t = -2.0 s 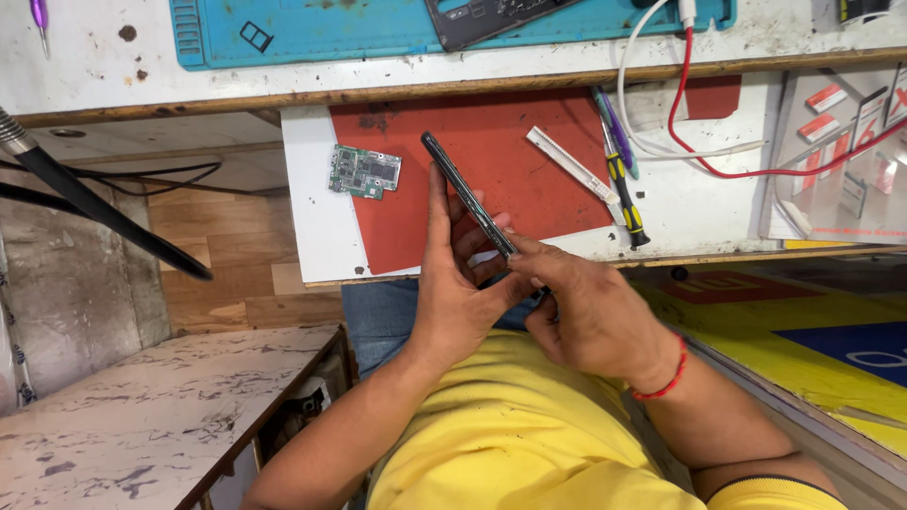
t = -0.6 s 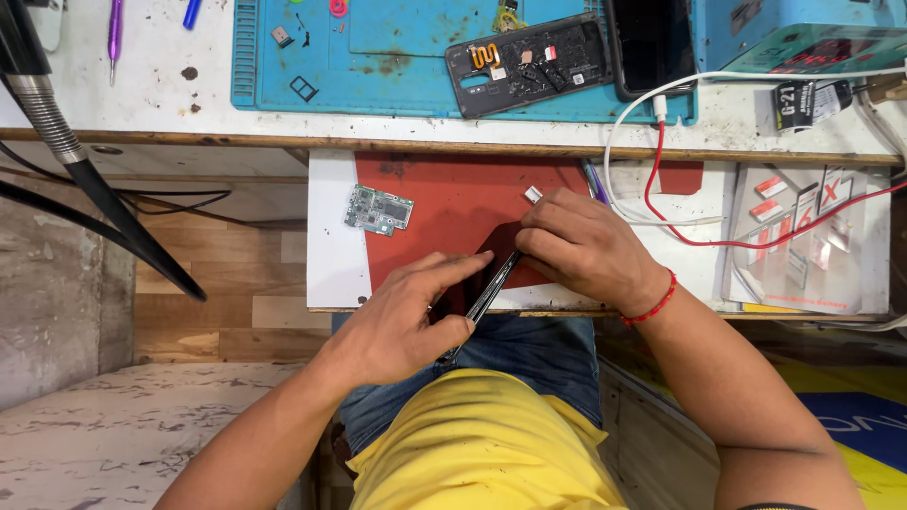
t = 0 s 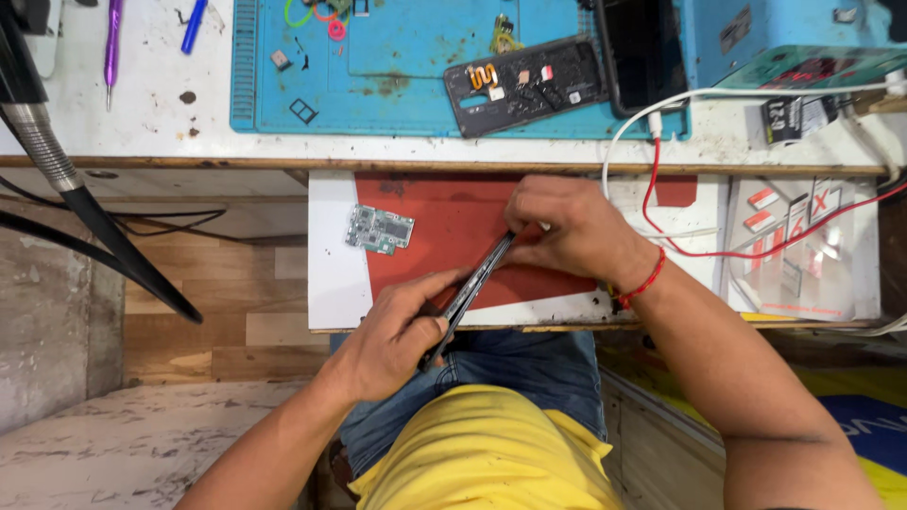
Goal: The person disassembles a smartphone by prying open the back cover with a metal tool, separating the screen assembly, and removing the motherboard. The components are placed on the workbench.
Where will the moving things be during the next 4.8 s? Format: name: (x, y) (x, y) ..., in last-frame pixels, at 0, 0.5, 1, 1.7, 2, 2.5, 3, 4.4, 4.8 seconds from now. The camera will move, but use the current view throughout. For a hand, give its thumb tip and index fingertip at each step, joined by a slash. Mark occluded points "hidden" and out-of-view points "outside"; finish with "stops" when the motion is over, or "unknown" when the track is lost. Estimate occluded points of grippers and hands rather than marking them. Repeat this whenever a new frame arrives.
smartphone body with battery: (469, 295) (466, 287) (441, 291) (469, 286) (472, 290) (480, 290) (468, 312) (483, 176) (494, 197)
left hand: (439, 323)/(472, 272) (429, 314)/(464, 273) (372, 278)/(455, 271) (391, 286)/(484, 282) (396, 287)/(487, 273) (402, 296)/(494, 281) (416, 300)/(482, 273) (521, 192)/(497, 135) (527, 209)/(510, 145)
right hand: (503, 256)/(522, 225) (496, 260)/(530, 218) (507, 296)/(480, 202) (530, 306)/(495, 191) (533, 298)/(496, 194) (542, 296)/(507, 184) (514, 314)/(477, 231) (517, 241)/(512, 193) (514, 242)/(512, 196)

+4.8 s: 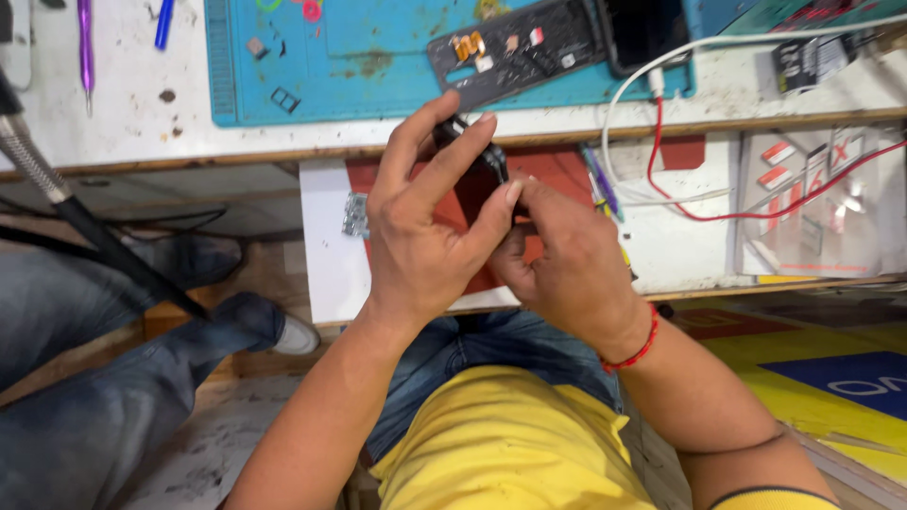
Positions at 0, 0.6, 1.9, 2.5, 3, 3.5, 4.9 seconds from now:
smartphone body with battery: (479, 173) (471, 166) (447, 177) (517, 251) (507, 275) (516, 272) (532, 223)
left hand: (515, 185)/(490, 115) (496, 178)/(475, 108) (464, 185)/(401, 115) (547, 334)/(488, 196) (507, 368)/(515, 208) (494, 353)/(533, 217) (508, 259)/(539, 207)
right hand: (505, 220)/(499, 171) (507, 228)/(497, 172) (485, 270)/(491, 225) (542, 281)/(541, 260) (532, 304)/(566, 249) (534, 290)/(581, 241) (544, 241)/(572, 214)

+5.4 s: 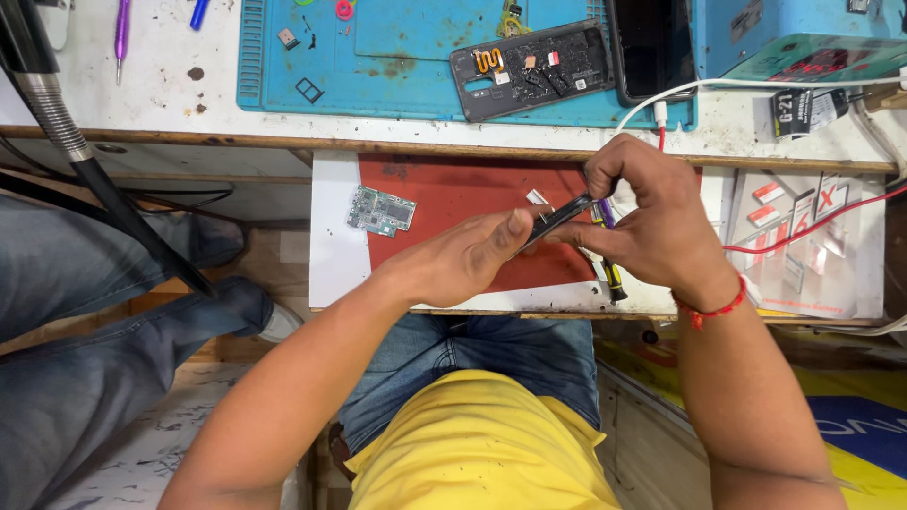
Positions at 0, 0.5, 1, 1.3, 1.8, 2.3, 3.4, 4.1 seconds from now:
smartphone body with battery: (546, 227) (509, 235) (525, 236) (527, 237) (527, 235) (508, 225) (497, 235) (493, 236)
left hand: (515, 219)/(556, 219) (538, 272)/(525, 240) (529, 284)/(531, 225) (530, 287)/(527, 237) (528, 290)/(516, 237) (525, 262)/(504, 252) (512, 187)/(531, 233) (510, 191)/(529, 231)
right hand: (558, 228)/(603, 193) (535, 233)/(576, 199) (553, 228)/(591, 202) (555, 226)/(591, 202) (556, 230)/(582, 205) (533, 239)/(588, 169) (500, 312)/(549, 209) (522, 317)/(566, 220)

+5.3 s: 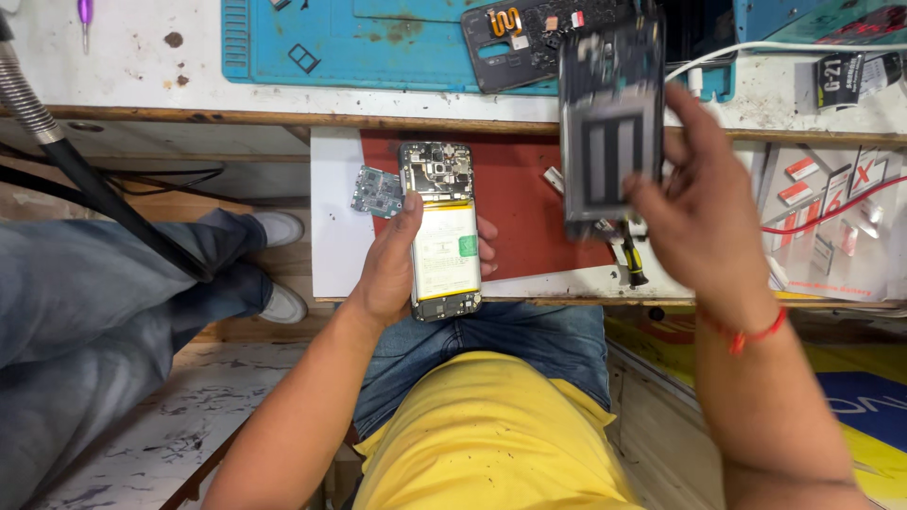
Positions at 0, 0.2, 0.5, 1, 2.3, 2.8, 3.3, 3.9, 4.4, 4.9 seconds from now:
black phone housing frame: (612, 125) (611, 69) (535, 26) (617, 35) (559, 19) (555, 32) stops
left hand: (407, 191)/(481, 224) (403, 191)/(481, 222) (396, 190)/(473, 218) (400, 193)/(477, 224) (365, 179)/(475, 187) (365, 181)/(473, 187) (360, 185)/(472, 190) (374, 199)/(477, 206) (385, 222)/(478, 223) (378, 225)/(480, 222)
right hand: (632, 179)/(671, 86) (667, 102)/(663, 28) (637, 83)/(593, 26) outside (616, 8)/outside (609, 9)/outside (616, 15)/(632, 5) (465, 213)/(469, 201) (464, 218)/(468, 206) (481, 220)/(502, 213)

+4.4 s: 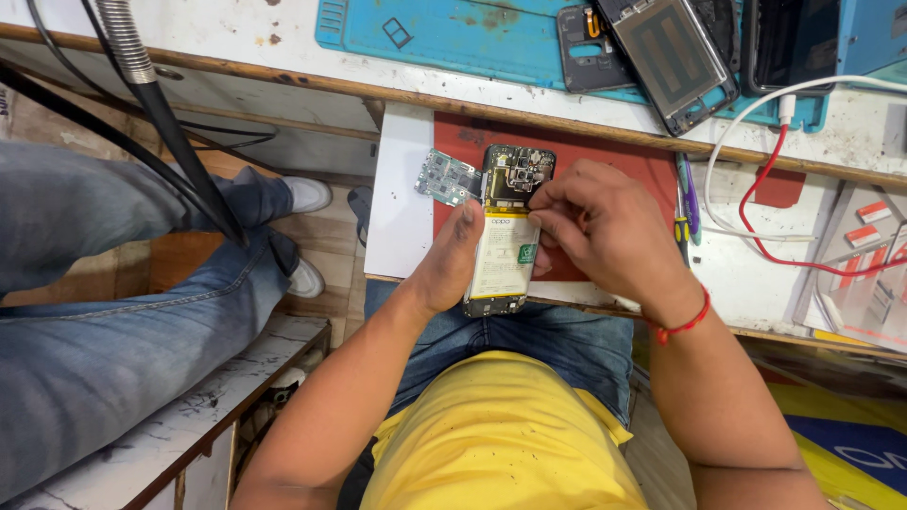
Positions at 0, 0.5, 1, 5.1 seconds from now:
small green circuit board: (449, 178) (449, 178) (449, 178) (524, 203)
left hand: (462, 209)/(541, 225) (455, 211)/(543, 225) (462, 222)/(551, 214) (551, 207)/(528, 187)
right hand: (533, 218)/(539, 207) (544, 223)/(569, 219) (554, 210)/(597, 158) unknown

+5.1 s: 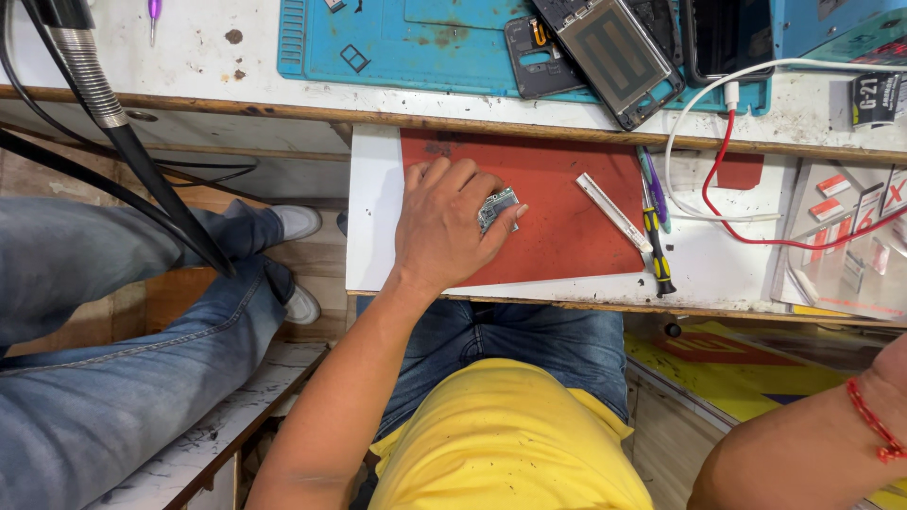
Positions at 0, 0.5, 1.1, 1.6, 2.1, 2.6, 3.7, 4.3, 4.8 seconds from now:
yellow and black screwdriver: (656, 245) (656, 245) (656, 245) (658, 238) (673, 240) hidden (676, 230) stops
flat white strip: (614, 213) (614, 213) (614, 213) (614, 213) (614, 213) (604, 225) (626, 266) (637, 266) (606, 248)
purple and teal toothbrush: (653, 187) (653, 187) (653, 187) (653, 187) (653, 187) (653, 187) (638, 173) (613, 185) (595, 224)
left hand: (522, 212)/(498, 195) (522, 212)/(498, 195) (516, 211)/(495, 196) (496, 250)/(481, 194) (496, 245)/(486, 196) (495, 251)/(485, 198) (611, 271)/(609, 261) (605, 269)/(610, 258) (497, 225)/(482, 189)

